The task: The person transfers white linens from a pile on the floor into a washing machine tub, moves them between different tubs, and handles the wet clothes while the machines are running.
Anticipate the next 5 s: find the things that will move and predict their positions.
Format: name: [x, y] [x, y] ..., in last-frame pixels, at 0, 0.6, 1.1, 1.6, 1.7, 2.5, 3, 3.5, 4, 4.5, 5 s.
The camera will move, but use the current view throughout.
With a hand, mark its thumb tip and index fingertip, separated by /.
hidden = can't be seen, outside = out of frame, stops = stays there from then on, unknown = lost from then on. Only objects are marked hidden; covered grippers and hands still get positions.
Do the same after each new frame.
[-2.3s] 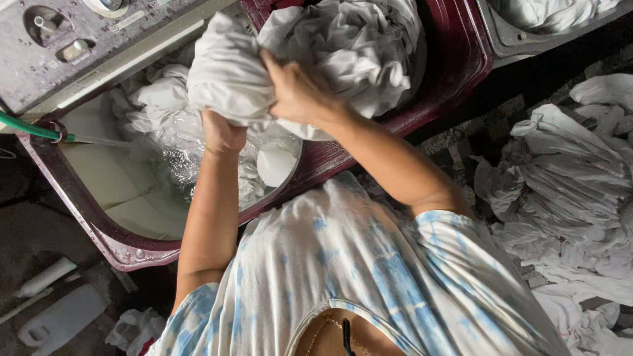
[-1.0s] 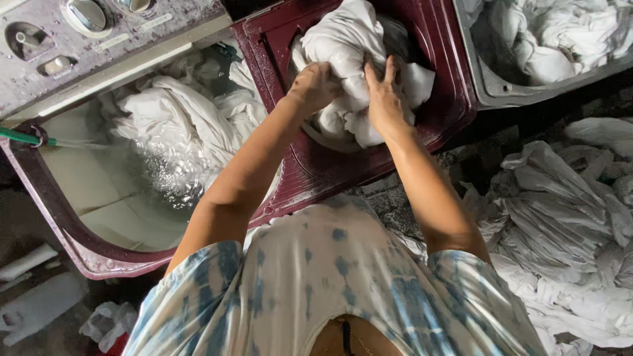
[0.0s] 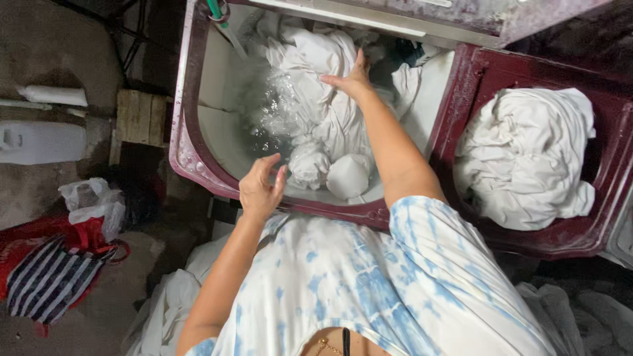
large wet white sheet: [316, 104] [347, 106] [379, 151] [433, 194] [446, 203] [388, 165] [394, 177] [475, 190] [434, 164] [480, 170] [488, 176]
left hand: [284, 169]/[276, 156] [310, 155]/[305, 115] [356, 166]/[360, 154] [425, 211]/[434, 200] [423, 223]/[441, 204] [322, 171]/[315, 147] [375, 184]/[367, 179] [564, 243]/[583, 185] [367, 163]/[364, 122] [386, 169]/[391, 157] [530, 207]/[552, 182]
right hand: [323, 85]/[363, 54] [361, 167]/[357, 161] [388, 204]/[425, 172] [403, 191]/[424, 177] [417, 197]/[439, 188] [397, 193]/[493, 167] [363, 174]/[403, 144] [542, 190]/[543, 172] [494, 178]/[579, 198] [442, 144]/[445, 141] [566, 171]/[602, 178]

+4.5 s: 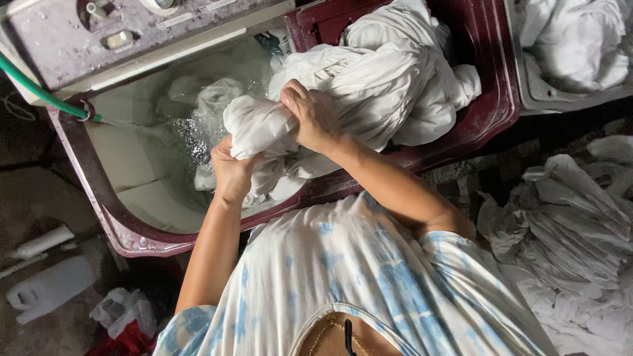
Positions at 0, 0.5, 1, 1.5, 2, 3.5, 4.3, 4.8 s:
large wet white sheet: [321, 99] [330, 99] [329, 98] [328, 88] [332, 89] [326, 80] [330, 83] [351, 91]
left hand: [265, 147]/[260, 135] [390, 100]/[391, 69] [241, 115]/[221, 78] [283, 132]/[281, 119] [269, 117]/[267, 109] [278, 121]/[279, 92] [250, 97]/[249, 88] [292, 65]/[291, 61]
right hand: [284, 98]/[280, 94] [400, 52]/[428, 37] [410, 91]/[433, 66] [280, 125]/[264, 102] [287, 111]/[279, 96] [263, 112]/[247, 82] [265, 113]/[260, 83] [395, 141]/[467, 133]

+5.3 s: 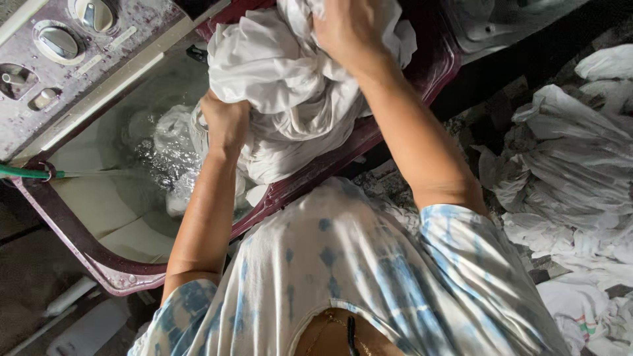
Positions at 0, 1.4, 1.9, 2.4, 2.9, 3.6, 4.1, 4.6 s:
large wet white sheet: [292, 84] [295, 67] [286, 76] [285, 100] [290, 94] [278, 75] [286, 67] [280, 44]
left hand: [245, 84]/[247, 74] [210, 191]/[185, 165] [258, 164]/[249, 151] [196, 134]/[190, 123] [238, 79]/[234, 64] [254, 157]/[218, 115] [213, 135]/[209, 125] [224, 75]/[212, 56]
right hand: [318, 8]/outside [266, 147]/[266, 144] [246, 176]/[242, 168] [219, 80]/[264, 89] outside [286, 89]/[271, 66] [278, 89]/[253, 73] unknown

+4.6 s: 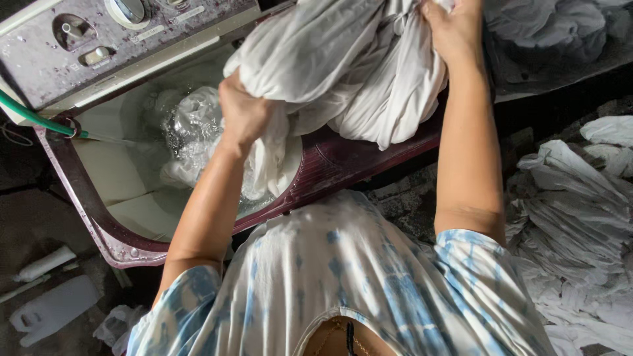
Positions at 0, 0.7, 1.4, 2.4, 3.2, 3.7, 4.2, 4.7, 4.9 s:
large wet white sheet: [341, 64] [367, 66] [371, 74] [332, 81] [359, 86] [347, 94] [336, 87] [338, 86] [349, 80]
left hand: [283, 83]/[275, 63] [336, 87]/[322, 75] [286, 176]/[263, 144] [281, 97]/[267, 73] [273, 96]/[301, 91] [266, 132]/[269, 122] [238, 134]/[246, 122] [225, 134]/[245, 126] [223, 148]/[251, 140]

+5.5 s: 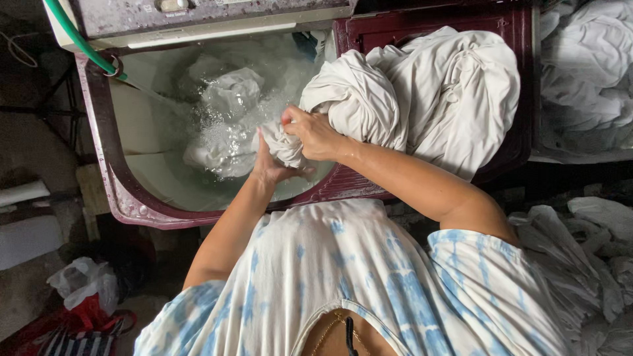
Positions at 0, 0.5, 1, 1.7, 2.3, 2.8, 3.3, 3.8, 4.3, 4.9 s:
large wet white sheet: [396, 99] [401, 106] [400, 102] [401, 107] [397, 110] [400, 105] [386, 102] [403, 112] [410, 111] [402, 110]
left hand: [263, 129]/[293, 136] [261, 122]/[275, 118] [264, 118]/[284, 110] [261, 135]/[271, 142] [280, 106]/[299, 99] [242, 92]/[290, 76] [274, 101]/[287, 95] [259, 106]/[289, 94] [307, 100]/[311, 104] [254, 110]/[289, 101]
right hand: [300, 140]/[289, 136] [299, 147]/[283, 105] [290, 140]/[283, 105] [302, 133]/[290, 124] [297, 148]/[276, 129] [285, 114]/[288, 66] [272, 106]/[271, 99] [294, 104]/[296, 96] [304, 129]/[299, 98] [362, 137]/[418, 88]

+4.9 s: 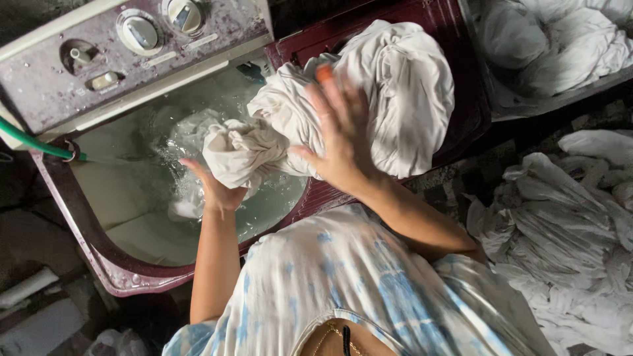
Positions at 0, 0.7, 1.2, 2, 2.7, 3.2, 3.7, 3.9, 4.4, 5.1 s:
large wet white sheet: [341, 109] [311, 98] [338, 92] [362, 89] [373, 86] [384, 80] [379, 85] [388, 77] [386, 56] [386, 56]
left hand: [198, 157]/[233, 136] [215, 163]/[222, 126] [227, 146]/[245, 131] [250, 106]/[279, 95] [289, 100]/[288, 86] [342, 141]/[297, 98] [315, 127]/[309, 104] [252, 169]/[246, 154] [189, 222]/[174, 216] [192, 216]/[184, 217]
right hand: [298, 151]/[321, 92] [429, 40]/[449, 29] [284, 104]/[303, 50] [470, 40]/[487, 17] [328, 102]/[309, 66] [416, 35]/outside [394, 50]/[377, 12] [384, 56]/outside [250, 163]/[233, 142] [254, 180]/[250, 178]

